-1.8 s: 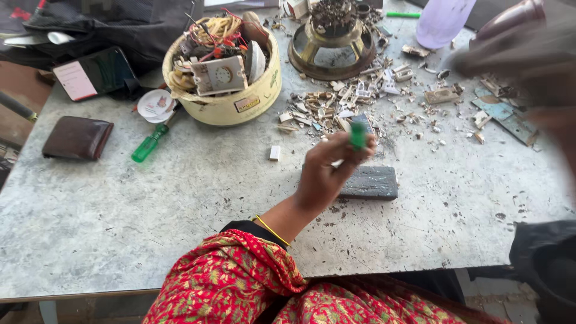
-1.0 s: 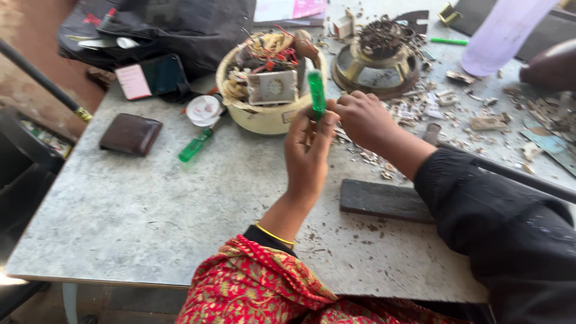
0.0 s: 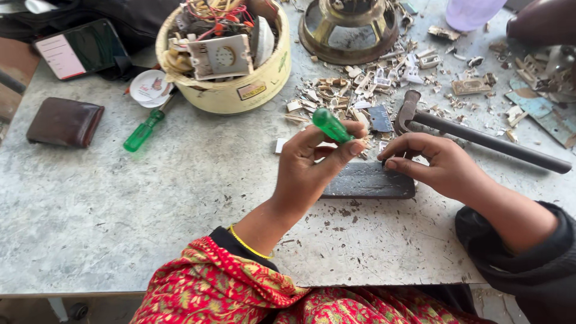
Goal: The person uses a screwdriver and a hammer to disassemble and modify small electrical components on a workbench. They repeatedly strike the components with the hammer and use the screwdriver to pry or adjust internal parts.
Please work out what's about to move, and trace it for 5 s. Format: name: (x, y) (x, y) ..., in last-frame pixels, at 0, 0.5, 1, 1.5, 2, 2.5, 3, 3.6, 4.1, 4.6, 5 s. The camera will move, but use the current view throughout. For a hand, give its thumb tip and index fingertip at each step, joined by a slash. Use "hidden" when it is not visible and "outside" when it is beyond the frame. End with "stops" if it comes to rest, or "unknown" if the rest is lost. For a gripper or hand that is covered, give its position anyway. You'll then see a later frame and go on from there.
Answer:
green-handled screwdriver: (338, 131) (346, 144) (350, 150) (361, 161) (374, 166) (375, 162) (400, 164) (415, 143) (420, 146) (417, 151) (417, 155)
left hand: (359, 149)/(361, 129) (362, 157)/(363, 139) (369, 163)/(372, 147) (384, 173)/(384, 157) (395, 179)/(397, 160) (395, 176)/(396, 159) (410, 178)/(423, 152) (407, 163)/(423, 134) (399, 168)/(412, 149) (398, 169)/(413, 150) (397, 170)/(411, 154)

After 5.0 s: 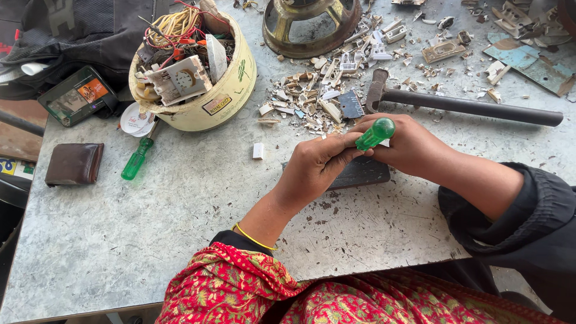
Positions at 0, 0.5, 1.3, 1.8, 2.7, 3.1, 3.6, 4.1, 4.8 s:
green-handled screwdriver: (372, 137) (375, 136) (375, 126) (375, 129) (364, 128) (328, 115) (318, 115) (294, 127) (306, 134)
hammer with dark handle: (455, 105) (455, 105) (455, 105) (413, 92) (424, 108) stops
left hand: (356, 155)/(364, 136) (357, 155)/(366, 136) (353, 156)/(361, 131) (352, 158)/(360, 135) (348, 156)/(351, 134) (327, 146)/(332, 126) (324, 144)/(324, 125) (315, 144)/(314, 117) (324, 147)/(326, 127)
right hand: (362, 155)/(351, 136) (362, 154)/(351, 136) (402, 108)/(394, 84) (399, 102)/(395, 84) (366, 148)/(359, 134) (359, 151)/(354, 134) (352, 156)/(344, 142) (355, 158)/(339, 143) (358, 151)/(342, 138)

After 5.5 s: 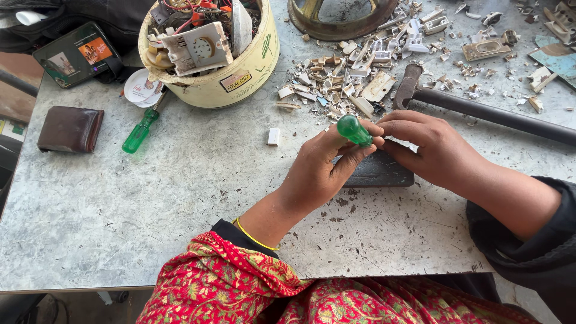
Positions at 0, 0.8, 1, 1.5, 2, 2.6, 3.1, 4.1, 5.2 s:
green-handled screwdriver: (358, 134) (364, 132) (368, 134) (386, 121) (380, 110) (373, 110) (384, 129) (380, 144) (384, 152)
left hand: (370, 151)/(375, 131) (373, 152)/(374, 131) (375, 152)/(374, 131) (383, 149)/(378, 128) (379, 147)/(375, 120) (379, 142)/(374, 116) (380, 153)/(380, 123) (381, 161)/(378, 142) (378, 166)/(386, 142)
right hand: (385, 151)/(373, 132) (385, 153)/(373, 134) (387, 154)/(375, 134) (395, 150)/(387, 127) (402, 127)/(392, 111) (390, 150)/(379, 133) (389, 153)/(380, 134) (391, 156)/(380, 142) (393, 152)/(379, 135)

